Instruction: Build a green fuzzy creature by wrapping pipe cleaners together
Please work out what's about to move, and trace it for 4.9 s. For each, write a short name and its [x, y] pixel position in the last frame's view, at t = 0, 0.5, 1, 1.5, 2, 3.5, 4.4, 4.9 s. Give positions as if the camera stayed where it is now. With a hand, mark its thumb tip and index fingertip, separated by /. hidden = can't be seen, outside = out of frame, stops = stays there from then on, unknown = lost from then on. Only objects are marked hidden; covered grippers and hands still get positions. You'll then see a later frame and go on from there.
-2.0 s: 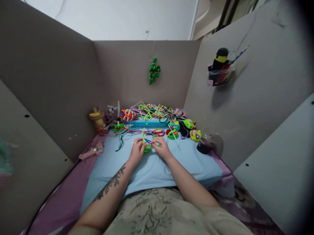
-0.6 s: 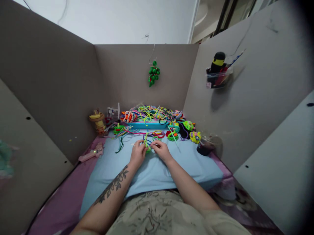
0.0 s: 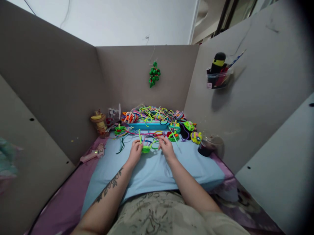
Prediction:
green pipe cleaner creature: [146, 149] [148, 151] [144, 142] [142, 145] [145, 146] [146, 147] [141, 145] [144, 145]
left hand: [141, 144]/[143, 148] [145, 146]/[145, 147] [149, 147]/[143, 138] [146, 146]/[143, 139] [147, 150]/[147, 141] [149, 150]/[148, 141] [145, 146]/[142, 140] [147, 148]/[144, 141]
right hand: [159, 139]/[156, 138] [152, 145]/[152, 146] [151, 144]/[150, 146] [148, 150]/[147, 150] [157, 144]/[154, 139] [153, 147]/[151, 145] [152, 148]/[150, 149] [151, 149]/[149, 149]

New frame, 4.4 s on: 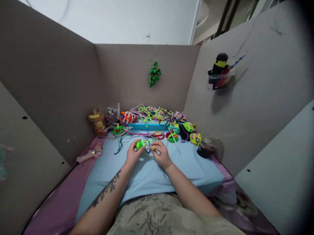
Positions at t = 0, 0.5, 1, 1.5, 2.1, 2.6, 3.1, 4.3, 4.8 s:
left hand: [144, 147]/[141, 140] [146, 148]/[143, 141] [144, 146]/[140, 140] [144, 146]/[139, 140] [146, 148]/[142, 140] [143, 147]/[141, 140] [146, 148]/[144, 141] [149, 151]/[145, 141] [148, 152]/[145, 143]
right hand: [152, 149]/[149, 149] [150, 149]/[148, 150] [149, 155]/[142, 156] [153, 147]/[149, 146] [151, 148]/[147, 145] [148, 151]/[145, 148] [156, 143]/[155, 138] [153, 146]/[152, 146] [150, 148]/[150, 147]

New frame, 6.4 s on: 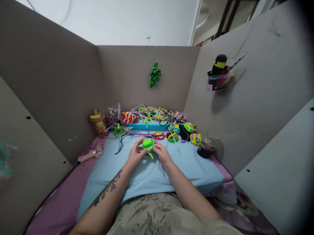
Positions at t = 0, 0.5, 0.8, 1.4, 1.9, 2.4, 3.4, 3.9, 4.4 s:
green pipe cleaner creature: [148, 144] [147, 147] [147, 147] [145, 146] [146, 147] [145, 148] [142, 145] [145, 136] [147, 139]
left hand: [148, 150]/[144, 139] [151, 152]/[145, 144] [150, 152]/[144, 144] [148, 150]/[144, 141] [148, 152]/[146, 144] [148, 152]/[147, 145] [144, 150]/[145, 136] [140, 136]/[140, 136] [145, 143]/[144, 145]
right hand: [152, 146]/[151, 148] [150, 149]/[150, 149] [150, 148]/[150, 149] [151, 151]/[148, 151] [153, 149]/[150, 148] [151, 150]/[149, 149] [148, 146]/[144, 144] [147, 140]/[146, 140] [147, 141]/[147, 142]

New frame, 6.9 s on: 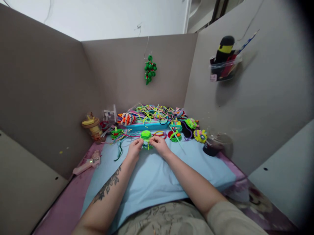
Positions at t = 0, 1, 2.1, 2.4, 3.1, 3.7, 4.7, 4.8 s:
green pipe cleaner creature: [146, 137] [146, 140] [145, 146] [144, 146] [142, 144] stops
right hand: [149, 140]/[150, 143] [150, 142]/[149, 142] [148, 144]/[149, 147] [148, 144]/[149, 148] [153, 140]/[149, 139] [152, 142]/[148, 142] [149, 147]/[147, 143] [148, 146]/[147, 143]

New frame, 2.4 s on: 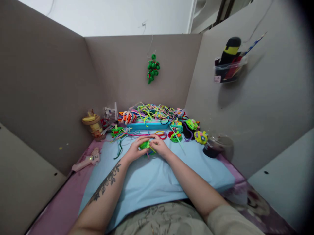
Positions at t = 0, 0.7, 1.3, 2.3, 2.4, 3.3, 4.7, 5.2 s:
left hand: [149, 149]/[150, 140] [146, 146]/[147, 137] [146, 147]/[149, 138] [146, 144]/[145, 135] [145, 144]/[145, 135] [145, 142]/[143, 135] [149, 148]/[144, 133] [150, 150]/[146, 134]
right hand: [148, 143]/[149, 147] [153, 140]/[149, 138] [153, 141]/[149, 142] [149, 147]/[147, 142] [148, 146]/[147, 142] [150, 143]/[146, 143] [151, 141]/[151, 144] [151, 140]/[151, 142]

